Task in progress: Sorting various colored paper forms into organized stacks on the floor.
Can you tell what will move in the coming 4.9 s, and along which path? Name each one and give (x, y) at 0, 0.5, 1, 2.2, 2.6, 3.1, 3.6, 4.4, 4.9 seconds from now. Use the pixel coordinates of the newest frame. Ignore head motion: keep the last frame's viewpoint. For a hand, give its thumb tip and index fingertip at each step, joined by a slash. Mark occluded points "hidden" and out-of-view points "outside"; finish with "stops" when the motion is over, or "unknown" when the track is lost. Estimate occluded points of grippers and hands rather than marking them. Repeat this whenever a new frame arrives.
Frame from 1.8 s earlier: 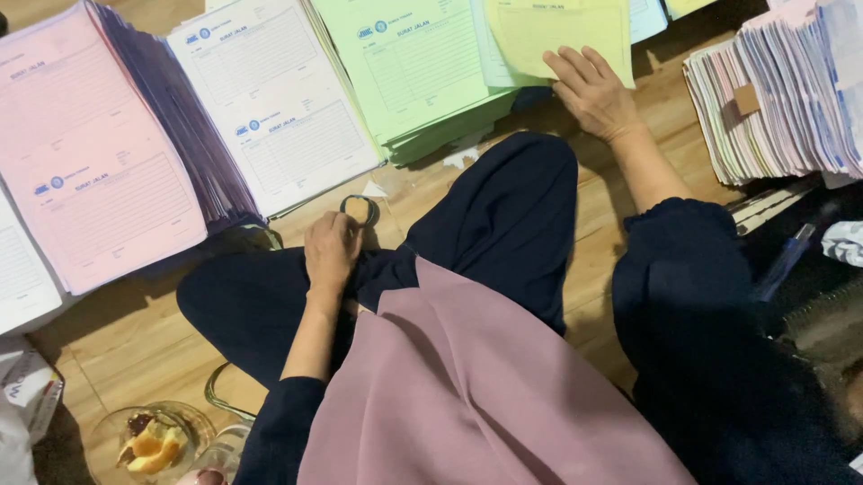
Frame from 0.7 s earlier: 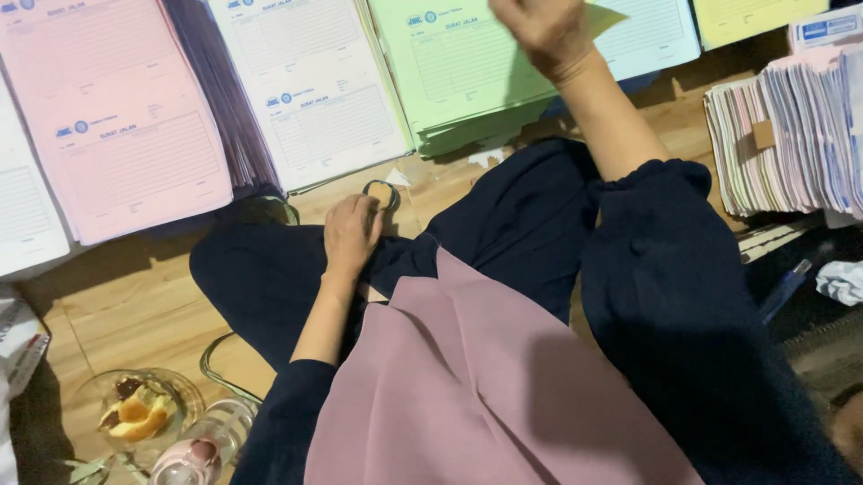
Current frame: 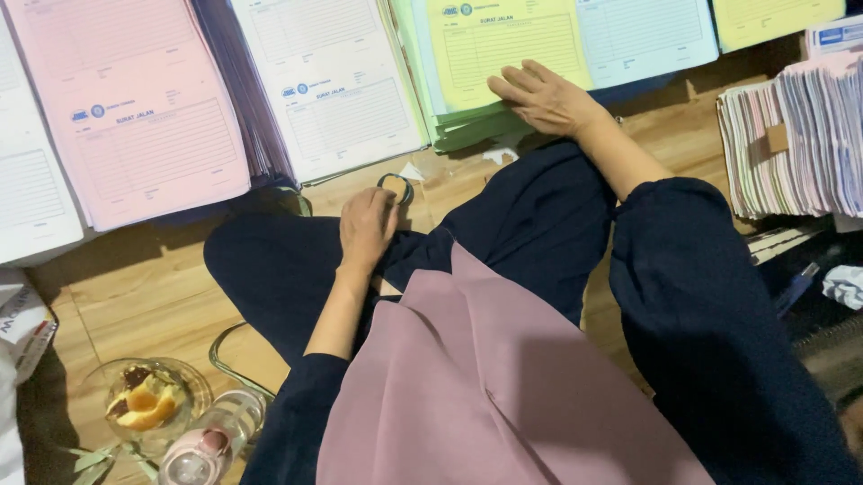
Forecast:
yellow form bunched with blue and green copies: (506, 47) (507, 49) (500, 34) (488, 55) (490, 46) (483, 34) (329, 62) hidden hidden
white form paired with pink copy: (27, 148) (27, 148) outside (104, 118) (101, 127) (112, 129) (60, 78) (306, 53) (339, 62)
left hand: (395, 208)/(390, 195) (212, 188)/(200, 162) (71, 249)/(52, 223) (211, 188)/(208, 188) (217, 188)/(217, 188) (188, 193)/(180, 188) (162, 179)/(101, 144) (396, 130)/(411, 104) (329, 182)/(326, 140)
right hand: (515, 105)/(499, 82) (513, 108)/(514, 106) (531, 107)/(532, 105) (515, 114)/(529, 117) (517, 113)/(525, 116) (515, 76)/(505, 41) (333, 122)/(301, 106) (421, 172)/(417, 160) (435, 146)/(417, 115)

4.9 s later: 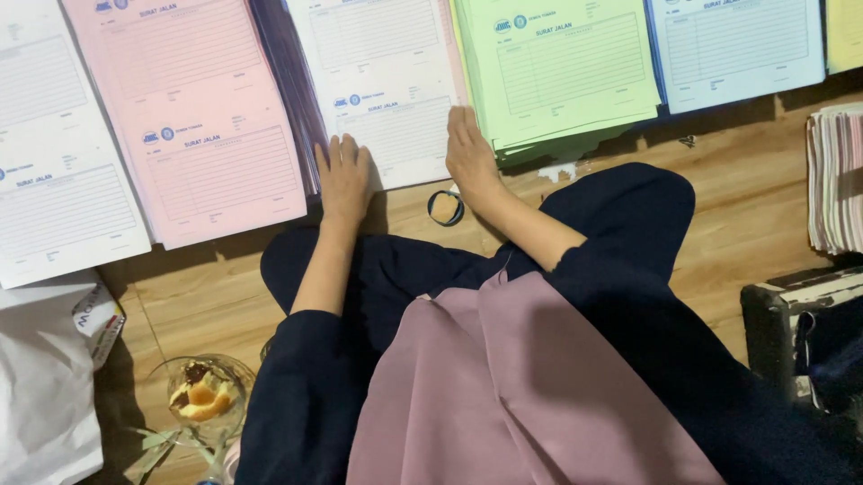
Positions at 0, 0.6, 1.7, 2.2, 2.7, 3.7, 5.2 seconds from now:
white form paired with pink copy: (384, 81) (361, 63) (337, 52) (347, 56) (349, 58) (366, 62) (366, 62)
left hand: (362, 190)/(361, 150) (372, 188)/(357, 149) (382, 184)/(357, 134) (387, 186)/(364, 141) (390, 187)/(364, 140) (383, 172)/(368, 166) (354, 166)/(352, 155)
right hand: (473, 161)/(456, 127) (441, 81)/(445, 65) (381, 0)/(389, 4) unknown

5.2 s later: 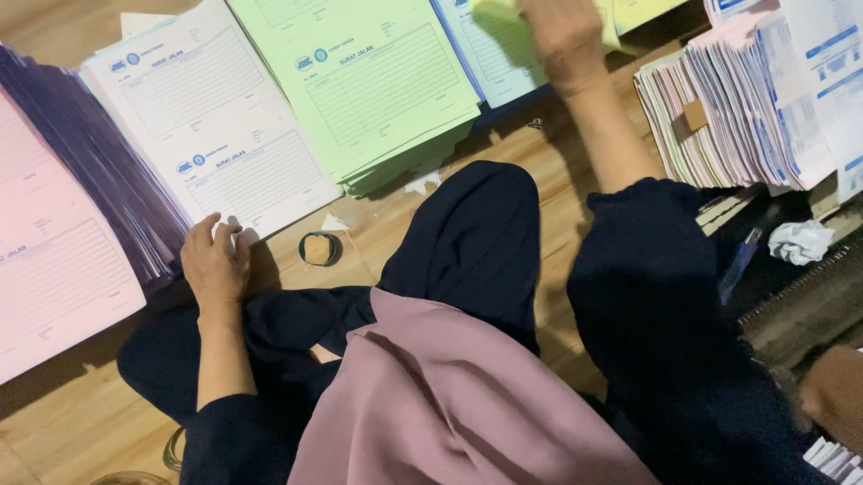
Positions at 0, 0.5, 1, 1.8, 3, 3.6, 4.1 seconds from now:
yellow form bunched with blue and green copies: hidden (546, 37) (560, 39) (538, 49) (540, 18) (524, 33) (549, 35)
left hand: (238, 240)/(231, 231) (290, 204)/(282, 182) (462, 128)/(475, 84) (466, 104)/(460, 98) (398, 138)/(387, 94) (368, 146)/(369, 130) (358, 144)/(357, 143)

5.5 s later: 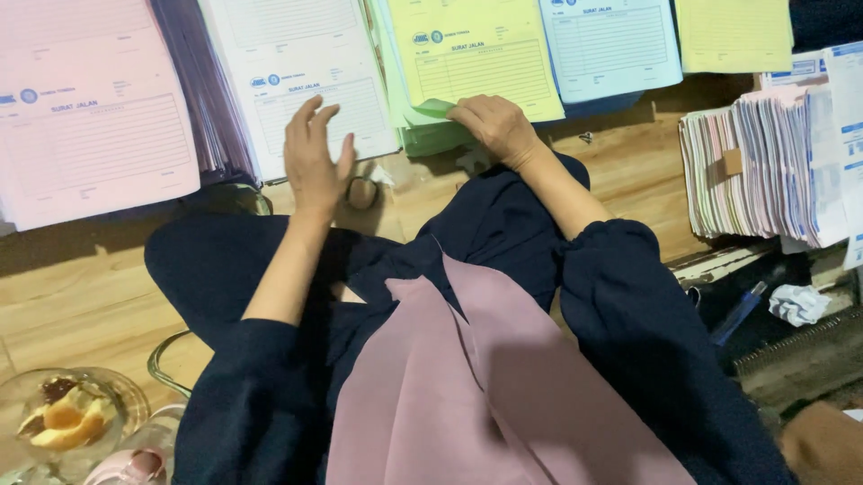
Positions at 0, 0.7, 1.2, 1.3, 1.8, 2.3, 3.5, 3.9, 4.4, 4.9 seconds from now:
yellow form bunched with blue and green copies: (472, 51) (338, 65) (275, 82) (273, 82) (195, 97) (195, 97) (195, 97) (195, 97) hidden hidden
white form paired with pink copy: hidden outside outside outside outside outside (37, 134) (25, 127) (277, 79) (312, 90)
left hand: (350, 134)/(336, 107) (271, 183)/(265, 161) (5, 232)/outside (13, 257)/outside outside outside (155, 179)/(145, 172) (128, 167)/(139, 166) (342, 141)/(342, 148) (347, 177)/(347, 168)
right hand: (453, 114)/(456, 111) (348, 110)/(331, 99) (311, 158)/(285, 130) (308, 169)/(290, 130) (180, 214)/(145, 181) (183, 215)/(141, 182) (185, 186)/(191, 183) (233, 124)/(244, 99) (400, 94)/(390, 98) (384, 141)/(412, 150)

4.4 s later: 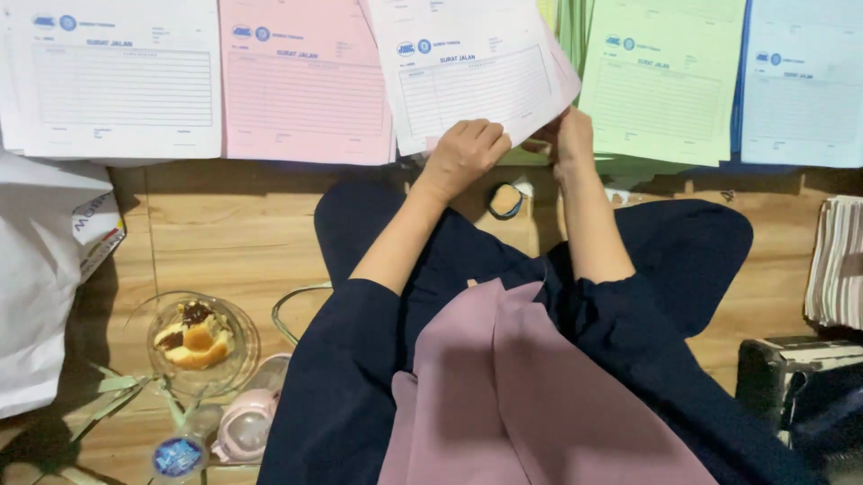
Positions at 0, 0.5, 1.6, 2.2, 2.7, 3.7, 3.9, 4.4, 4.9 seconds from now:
white form paired with pink copy: (465, 61) (478, 76) (464, 70) stops
left hand: (505, 135)/(500, 141) (474, 166)/(480, 158) (422, 147)/(430, 145) (424, 154)/(430, 153) (427, 141)/(431, 147) (483, 218)/(491, 195) (482, 220)/(491, 191) (489, 209)/(486, 200) (505, 191)/(498, 181)
right hand: (560, 97)/(543, 98) (520, 139)/(538, 152) (516, 148)/(523, 153) (524, 145)/(526, 151) (524, 144)/(527, 149) (500, 218)/(506, 185) (493, 221)/(500, 188) (590, 166)/(598, 166) (850, 126)/outside

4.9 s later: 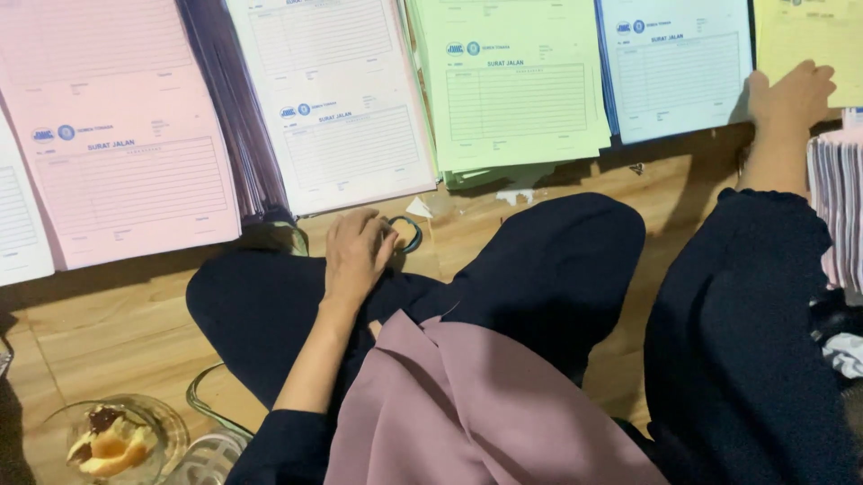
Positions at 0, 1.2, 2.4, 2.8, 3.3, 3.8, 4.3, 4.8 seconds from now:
yellow form bunched with blue and green copies: (809, 38) (813, 34) (678, 132) (580, 162) (510, 148) (472, 165) (294, 199) (320, 174)
left hand: (394, 236)/(384, 227) (390, 238)/(384, 228) (385, 248)/(380, 242) (385, 251)/(379, 244) (385, 251)/(379, 244) (357, 224)/(366, 213) (274, 182)/(302, 168) (309, 201)/(307, 171)
right hand: (762, 74)/(805, 70) (791, 12)/(788, 18) (632, 81)/(640, 79) (528, 74)/(525, 81) (477, 119)/(473, 119) (421, 118)/(420, 77) (296, 201)/(293, 161) (402, 187)/(409, 142)

